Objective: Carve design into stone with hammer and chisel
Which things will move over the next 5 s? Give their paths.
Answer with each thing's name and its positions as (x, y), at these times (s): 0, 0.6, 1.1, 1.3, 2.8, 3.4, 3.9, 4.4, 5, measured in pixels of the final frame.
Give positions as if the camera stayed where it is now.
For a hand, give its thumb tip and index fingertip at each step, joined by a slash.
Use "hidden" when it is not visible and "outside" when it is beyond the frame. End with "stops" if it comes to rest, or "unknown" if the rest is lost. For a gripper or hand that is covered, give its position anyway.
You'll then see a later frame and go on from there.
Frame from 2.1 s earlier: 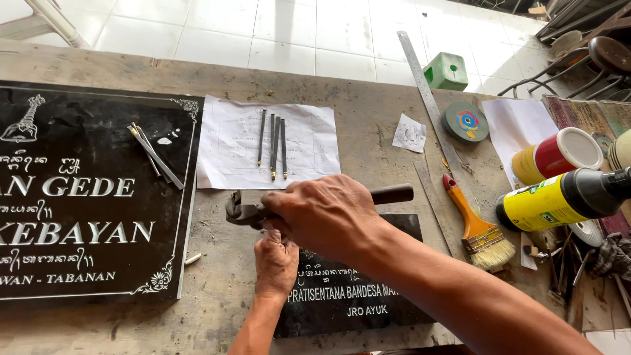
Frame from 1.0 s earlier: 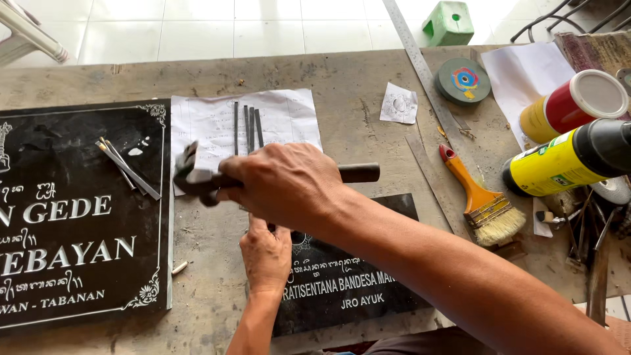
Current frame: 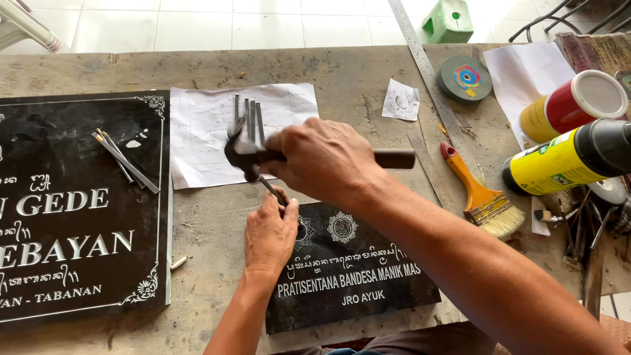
claw hammer: (296, 157) (311, 139) (328, 135) (337, 134) (412, 193) (427, 220) (438, 207) (426, 206) (410, 199)
thin steel chisel: (275, 194) (285, 192) (296, 188) (300, 188) (336, 206) (278, 172) (365, 207) (360, 200) (349, 192)
left hand: (290, 198)/(287, 201) (301, 203)/(292, 202) (307, 199)/(300, 199) (310, 201)/(304, 201) (329, 229)/(327, 219) (293, 178)/(294, 155) (361, 211)/(351, 227) (356, 203)/(343, 218) (345, 195)/(338, 210)
right hand: (268, 169)/(273, 166) (287, 146)/(287, 138) (306, 139)/(305, 132) (318, 137)/(319, 129) (390, 196)/(394, 190) (413, 219)/(409, 216) (428, 203)/(425, 210) (412, 200)/(410, 214) (392, 204)/(394, 186)

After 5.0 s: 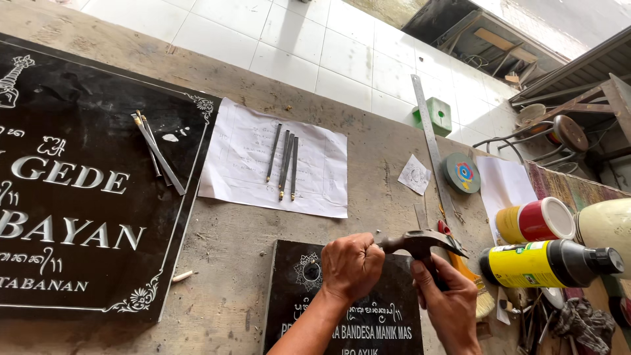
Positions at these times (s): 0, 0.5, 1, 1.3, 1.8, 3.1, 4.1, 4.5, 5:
claw hammer: (430, 268) (427, 253) (425, 237) (419, 227) (406, 215) (390, 261) (430, 260) (420, 248) (424, 229)
thin steel chisel: (375, 247) (374, 237) (365, 230) (360, 226) (349, 219) (302, 233) (334, 244) (331, 238) (331, 236)
left hand: (371, 248)/(359, 261) (369, 240)/(357, 254) (361, 234)/(352, 248) (356, 229)/(351, 243) (350, 223)/(347, 234) (309, 247)/(307, 241) (324, 256)/(322, 252) stops
right hand: (414, 268)/(414, 251) (411, 252)/(409, 245) (412, 235)/(407, 229) (404, 228)/(399, 231) (390, 214)/(392, 212) (377, 255)/(384, 272) (419, 255)/(418, 237) (409, 242)/(405, 225) (419, 222)/(411, 215)

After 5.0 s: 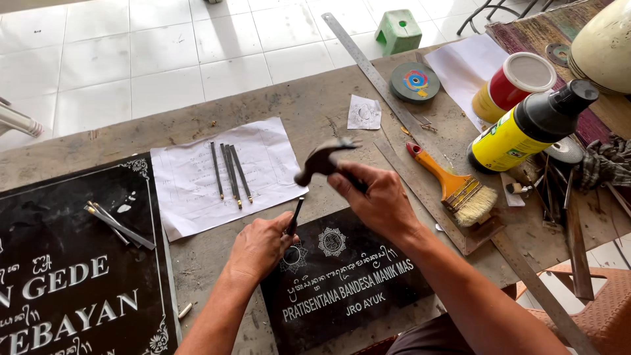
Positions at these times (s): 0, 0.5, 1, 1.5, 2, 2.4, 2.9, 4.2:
claw hammer: (347, 177) (341, 168) (344, 178) (325, 178) (306, 178) (291, 182) (275, 185) (353, 211)
thin steel chisel: (294, 219) (289, 217) (293, 219) (290, 219) (278, 219) (274, 225) (269, 229) hidden
left hand: (291, 240)/(289, 236) (292, 237)/(287, 233) (294, 240)/(289, 233) (297, 240)/(290, 234) (291, 242)/(283, 240) (289, 240)/(283, 239) (289, 244)/(282, 243) (216, 308)/(242, 278)
right hand: (335, 175)/(331, 170) (322, 166)/(321, 161) (330, 178)/(331, 173) (305, 175)/(309, 168) (286, 181)/(287, 174) (268, 181)/(270, 174) (249, 191)/(250, 179) (336, 220)/(346, 227)

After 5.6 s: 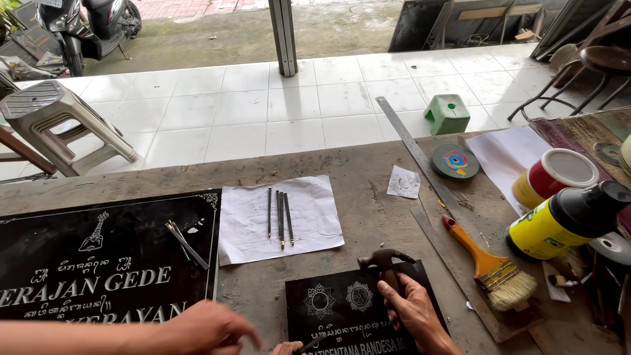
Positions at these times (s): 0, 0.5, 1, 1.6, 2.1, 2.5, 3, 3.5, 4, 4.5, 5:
claw hammer: (390, 281) (388, 280) (390, 279) (391, 283) (410, 265) (391, 245) (373, 230) (354, 222) (333, 220) (337, 256) (406, 263)
thin steel chisel: (309, 345) (299, 332) (292, 321) (309, 272) (334, 273) (333, 270) (323, 266) (317, 264) (310, 263) (292, 290) (340, 270)
right hand: (379, 282)/(378, 283) (376, 286)/(377, 287) (380, 281)/(379, 281) (381, 294)/(376, 281) (397, 274)/(394, 261) (380, 247)/(380, 242) (359, 235)/(361, 230) (341, 227)/(343, 222) (321, 225)/(323, 225) (315, 266)/(315, 244) (392, 270)/(390, 256)

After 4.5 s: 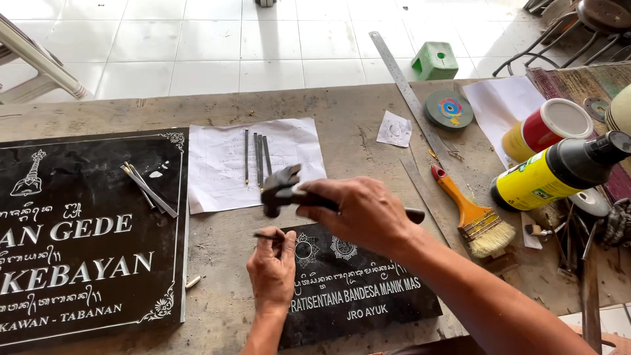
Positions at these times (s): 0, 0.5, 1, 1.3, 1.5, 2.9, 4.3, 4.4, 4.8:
claw hammer: (325, 202) (397, 211) (397, 211) (388, 204) (391, 194) (363, 208) (289, 185) (287, 178) (306, 174)
thin steel chisel: (271, 238) (322, 218) (326, 221) (323, 220) (321, 217) (257, 234) (272, 224) (274, 223) (282, 216)
left hand: (293, 237)/(284, 237) (313, 235)/(313, 226) (317, 239)/(319, 230) (316, 237)/(314, 229) (315, 235)/(313, 229) (278, 233)/(271, 232) (293, 226)/(286, 231) (293, 225)/(289, 232) (300, 222)/(294, 226)
right hand: (300, 212)/(300, 188) (382, 218)/(381, 203) (381, 213)/(382, 205) (377, 202)/(378, 194) (378, 192)/(379, 187) (350, 212)/(354, 219) (260, 198)/(285, 197) (269, 172)/(284, 186) (275, 183)/(287, 179)

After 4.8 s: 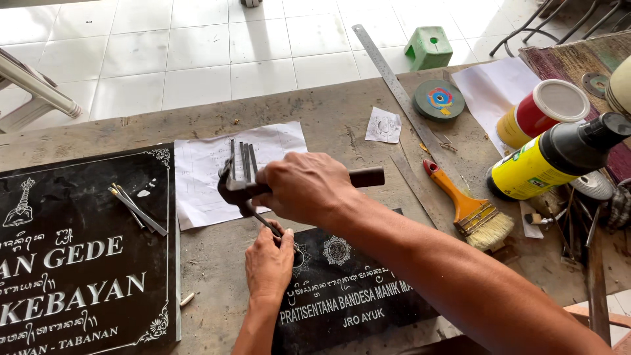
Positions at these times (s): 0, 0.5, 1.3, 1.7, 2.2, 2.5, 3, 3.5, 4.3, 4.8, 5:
claw hammer: (286, 185) (297, 179) (330, 178) (344, 169) (359, 189) (378, 196) (394, 229) (391, 251) (380, 250) (353, 206) (321, 177)
thin steel chisel: (270, 227) (280, 222) (297, 219) (305, 217) (315, 224) (321, 226) (328, 238) (272, 243) (215, 235) (276, 225) (278, 222)
left hand: (290, 231)/(284, 236) (296, 232)/(289, 237) (306, 231)/(302, 232) (311, 235)/(306, 233) (318, 242)/(311, 237) (319, 247)/(314, 240) (322, 258)/(320, 248) (305, 257)/(275, 240) (232, 238)/(240, 233) (283, 242)/(289, 238) (286, 242)/(291, 233)
right hand: (254, 199)/(267, 192) (269, 185)/(278, 179) (311, 186)/(313, 180) (328, 174)/(330, 172) (346, 198)/(348, 189) (363, 199)/(366, 195) (374, 234)/(379, 223) (375, 250)/(376, 249) (368, 253)/(364, 250) (336, 215)/(337, 211) (305, 184)/(311, 178)

